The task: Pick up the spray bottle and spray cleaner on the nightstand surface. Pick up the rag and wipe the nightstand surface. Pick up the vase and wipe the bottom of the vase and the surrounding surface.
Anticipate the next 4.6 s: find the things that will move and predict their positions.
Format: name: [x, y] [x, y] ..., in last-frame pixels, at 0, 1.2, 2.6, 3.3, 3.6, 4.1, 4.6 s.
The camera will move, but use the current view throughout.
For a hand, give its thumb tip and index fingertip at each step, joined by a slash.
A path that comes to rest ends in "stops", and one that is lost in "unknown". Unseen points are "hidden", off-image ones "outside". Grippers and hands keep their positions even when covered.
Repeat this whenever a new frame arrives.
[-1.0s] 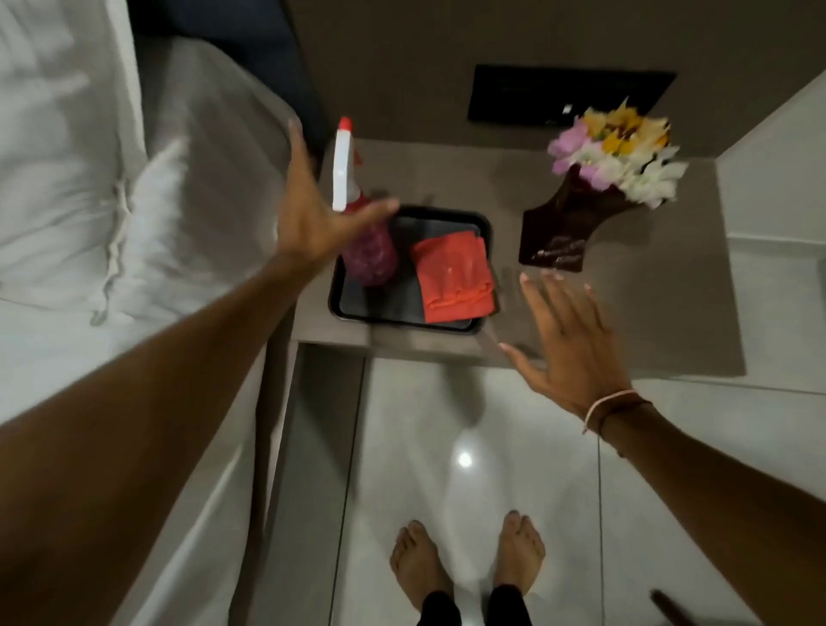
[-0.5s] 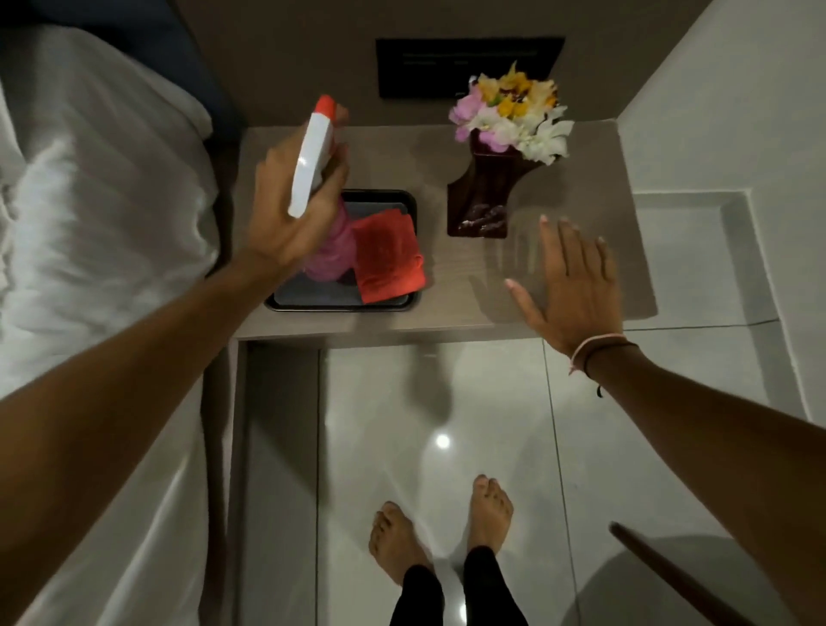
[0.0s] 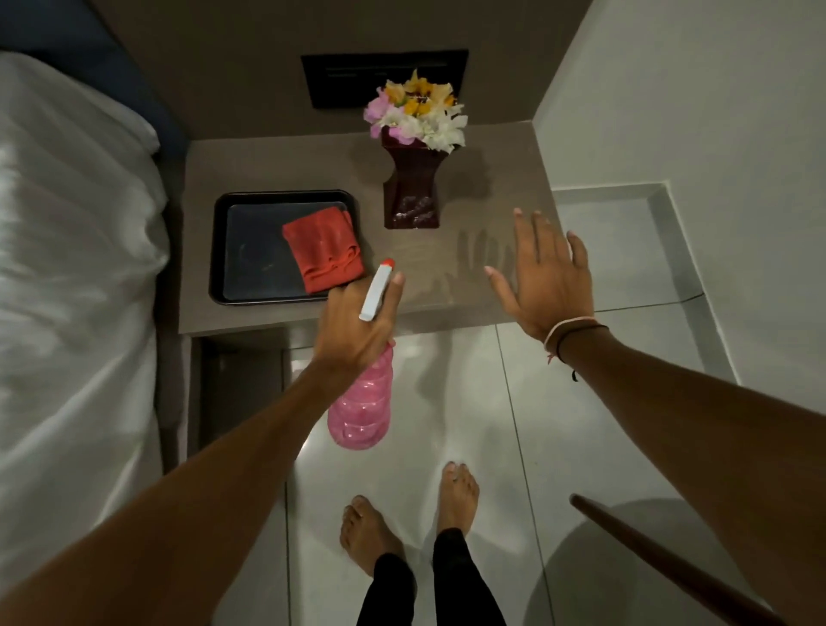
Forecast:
pink spray bottle: [366, 368] [197, 187] [204, 165] stops
folded red rag: [324, 249] [324, 249] [456, 289] [487, 251] [471, 190] [408, 200] [423, 162]
dark red vase with flowers: [413, 165] [413, 165] [413, 165] [413, 165] [418, 149] [422, 135] [421, 133]
left hand: [401, 272]/[401, 295] [182, 98]/[192, 126] [372, 265]/[348, 205] [447, 150]/[447, 80] [451, 115]/[450, 55] [449, 95]/[444, 40] [449, 97]/[444, 39]
right hand: [494, 265]/[527, 213] [353, 265]/[376, 230] [462, 309]/[450, 286] [478, 255]/[479, 247] [458, 232]/[477, 188] [383, 227]/[398, 185] [421, 195]/[438, 148]

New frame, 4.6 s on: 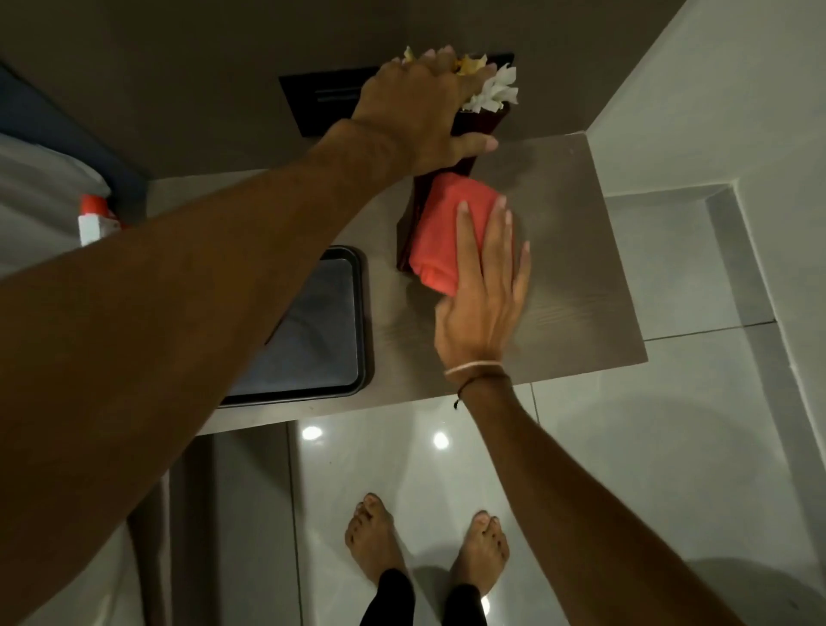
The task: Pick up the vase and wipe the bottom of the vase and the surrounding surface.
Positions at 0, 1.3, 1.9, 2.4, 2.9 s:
folded red rag: [454, 232] [443, 334] [428, 312] [417, 351] [309, 320]
dark red vase with flowers: [445, 172] [444, 191] [446, 208] [449, 226] [449, 226]
left hand: [492, 137]/[483, 47] [494, 146]/[488, 53] [495, 165]/[489, 72] [492, 210]/[463, 100] [263, 151]/[205, 26]
right hand: [450, 274]/[473, 209] [418, 359]/[431, 306] [421, 340]/[421, 280] [416, 353]/[422, 324] [318, 309]/[330, 291]

